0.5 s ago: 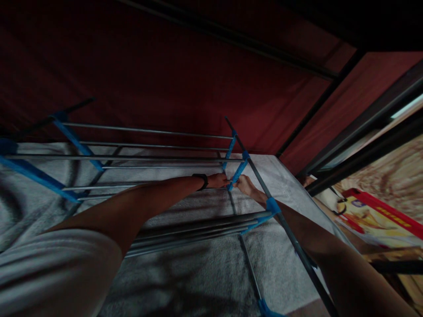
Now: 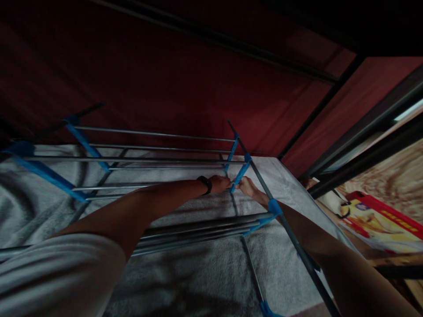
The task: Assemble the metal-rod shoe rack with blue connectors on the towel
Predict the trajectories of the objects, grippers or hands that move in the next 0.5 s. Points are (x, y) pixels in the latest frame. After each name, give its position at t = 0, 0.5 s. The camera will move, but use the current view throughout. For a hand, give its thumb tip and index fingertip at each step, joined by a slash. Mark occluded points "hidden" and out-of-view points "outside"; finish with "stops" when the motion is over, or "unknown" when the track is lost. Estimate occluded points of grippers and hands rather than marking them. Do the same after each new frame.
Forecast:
left hand: (231, 187)/(227, 188) (222, 186)/(228, 182)

